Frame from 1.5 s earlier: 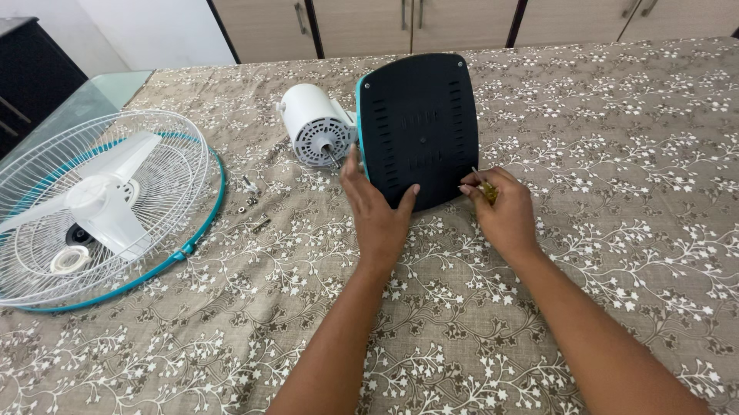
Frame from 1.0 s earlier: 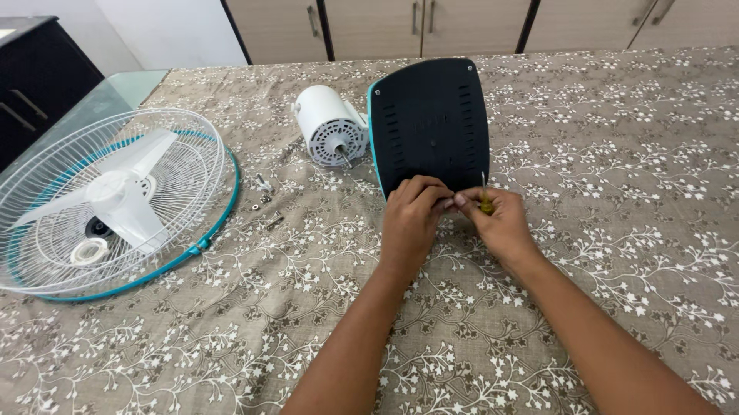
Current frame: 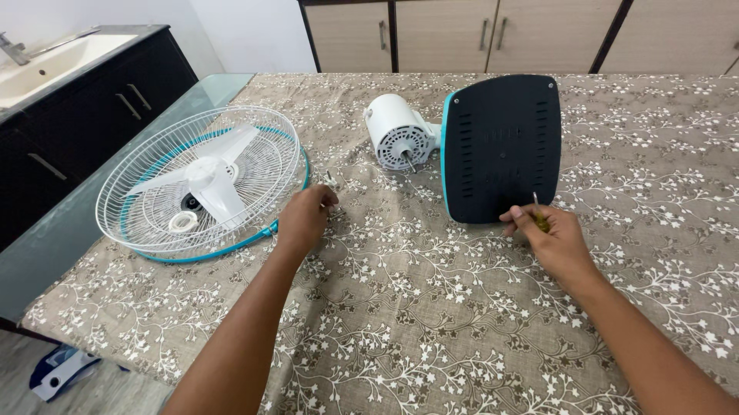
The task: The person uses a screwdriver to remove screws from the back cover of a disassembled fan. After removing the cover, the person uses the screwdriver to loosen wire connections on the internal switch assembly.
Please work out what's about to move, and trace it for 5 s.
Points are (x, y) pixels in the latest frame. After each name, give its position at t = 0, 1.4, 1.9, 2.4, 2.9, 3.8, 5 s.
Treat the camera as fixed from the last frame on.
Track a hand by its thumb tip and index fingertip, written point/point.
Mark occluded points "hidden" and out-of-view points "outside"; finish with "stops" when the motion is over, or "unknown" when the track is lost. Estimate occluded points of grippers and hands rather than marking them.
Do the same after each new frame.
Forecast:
fan body with teal and black base and white motor: (491, 146) (495, 136) (489, 147) (489, 159) (515, 145) (505, 140) (506, 140)
yellow-handled screwdriver: (539, 218) (556, 208) (559, 196) (575, 196) (551, 194) (519, 223) (503, 213)
left hand: (326, 208)/(332, 201) (491, 196)/(480, 195) (478, 186)/(451, 182) (447, 179)/(437, 156) (495, 184)/(473, 171) (480, 183)/(473, 172) (481, 184)/(474, 178)
right hand: (514, 212)/(503, 219) (533, 193)/(556, 177) (526, 200)/(540, 183) (543, 190)/(564, 169) (539, 206)/(537, 192) (511, 224)/(505, 215) (515, 233)/(507, 208)

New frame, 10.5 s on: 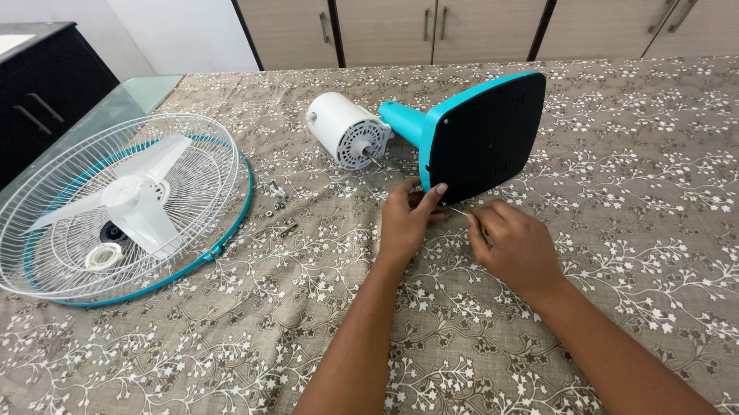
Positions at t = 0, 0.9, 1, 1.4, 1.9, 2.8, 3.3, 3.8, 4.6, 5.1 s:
yellow-handled screwdriver: (466, 216) (462, 212) (473, 223) (472, 220) (476, 222) (470, 214) (473, 218) (481, 222) (474, 214) (476, 215)
right hand: (469, 220)/(474, 218) (466, 225)/(466, 214) (459, 230)/(472, 214) (477, 227)/(467, 214) (469, 224)/(470, 214) (475, 220)/(472, 210) (472, 225)/(469, 211) (466, 224)/(475, 213) (454, 216)/(468, 200) (455, 216)/(468, 206)

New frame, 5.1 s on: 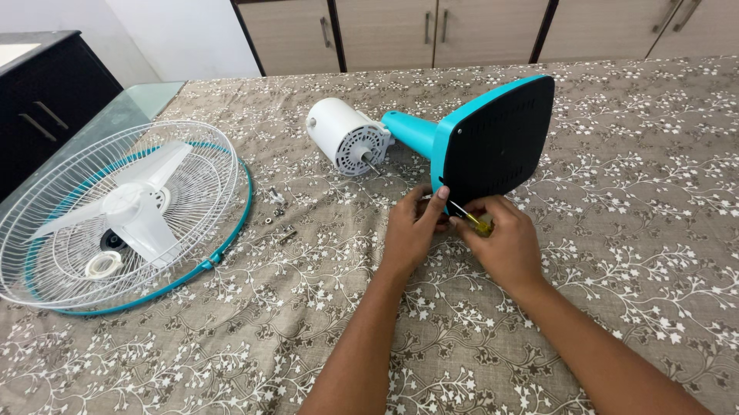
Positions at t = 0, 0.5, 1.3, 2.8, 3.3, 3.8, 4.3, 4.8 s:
fan body with teal and black base and white motor: (473, 143) (475, 143) (476, 143) (476, 143) (481, 141) (491, 132) (467, 136) (466, 135)
yellow-handled screwdriver: (477, 222) (482, 223) (489, 217) (475, 232) (469, 235) (485, 220) (476, 226) (495, 221)
small silver screw: hidden hidden (462, 215) (268, 215) hidden hidden hidden hidden
left hand: (444, 190)/(441, 193) (450, 192)/(435, 188) (460, 214)/(458, 209) (271, 219)/(268, 208) (461, 122)/(442, 102) (505, 127)/(474, 104) (460, 176)/(441, 150) (460, 202)/(440, 151)
right hand: (455, 224)/(469, 213) (465, 220)/(469, 209) (466, 217)/(460, 214) (448, 235)/(449, 236) (447, 240)/(457, 227) (473, 219)/(479, 215) (480, 228)/(467, 223) (501, 234)/(495, 212)

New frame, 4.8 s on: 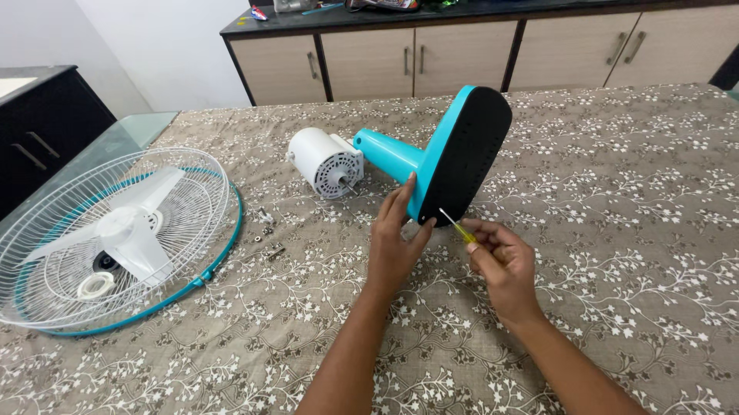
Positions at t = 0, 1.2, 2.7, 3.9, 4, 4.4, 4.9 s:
fan body with teal and black base and white motor: (436, 159) (443, 180) (440, 181) (436, 175) stops
yellow-handled screwdriver: (465, 235) (465, 225) (437, 200) (443, 200) (454, 202) stops
right hand: (471, 247)/(466, 227) (454, 228)/(450, 209) (450, 221)/(449, 196) (435, 211)/(443, 194) (438, 206)/(458, 200) (428, 211)/(450, 185) (434, 210)/(453, 184)

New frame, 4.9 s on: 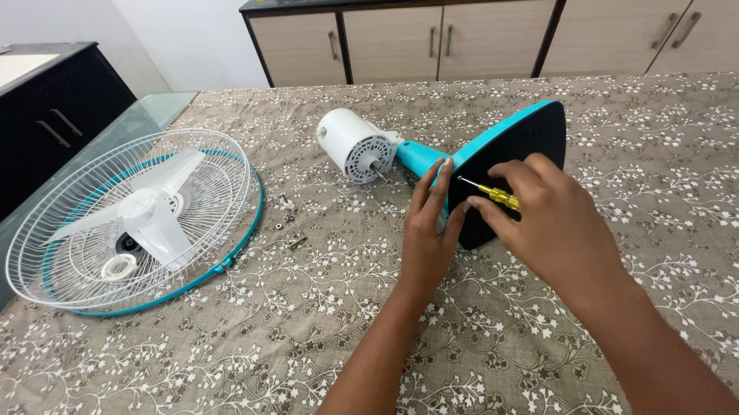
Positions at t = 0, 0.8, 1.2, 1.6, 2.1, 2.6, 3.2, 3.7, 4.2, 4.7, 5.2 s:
yellow-handled screwdriver: (497, 195) (497, 192) (496, 193) (487, 188) (485, 190) (485, 192) (491, 203) (490, 202) (497, 210) (458, 249) (434, 266)
small silver screw: (460, 178) (460, 178) (460, 178) (460, 178) (460, 178) (460, 178) (460, 178) (460, 186) (461, 194) (422, 243) (281, 225)
left hand: (467, 204)/(448, 159) (466, 205)/(448, 159) (465, 203)/(447, 158) (467, 204)/(448, 159) (466, 205)/(448, 159) (466, 206)/(448, 159) (465, 209)/(449, 161) (466, 211)/(452, 161) (461, 200)/(454, 160) (418, 249)/(416, 238) (283, 228)/(284, 222)
right hand: (479, 201)/(500, 173) (481, 199)/(494, 185) (485, 202)/(496, 189) (487, 194)/(499, 195) (491, 199)/(505, 202) (488, 197)/(499, 202) (458, 197)/(472, 186) (462, 184)/(469, 179) (467, 192)/(466, 189) (429, 241)/(424, 249) (407, 263)/(396, 266)

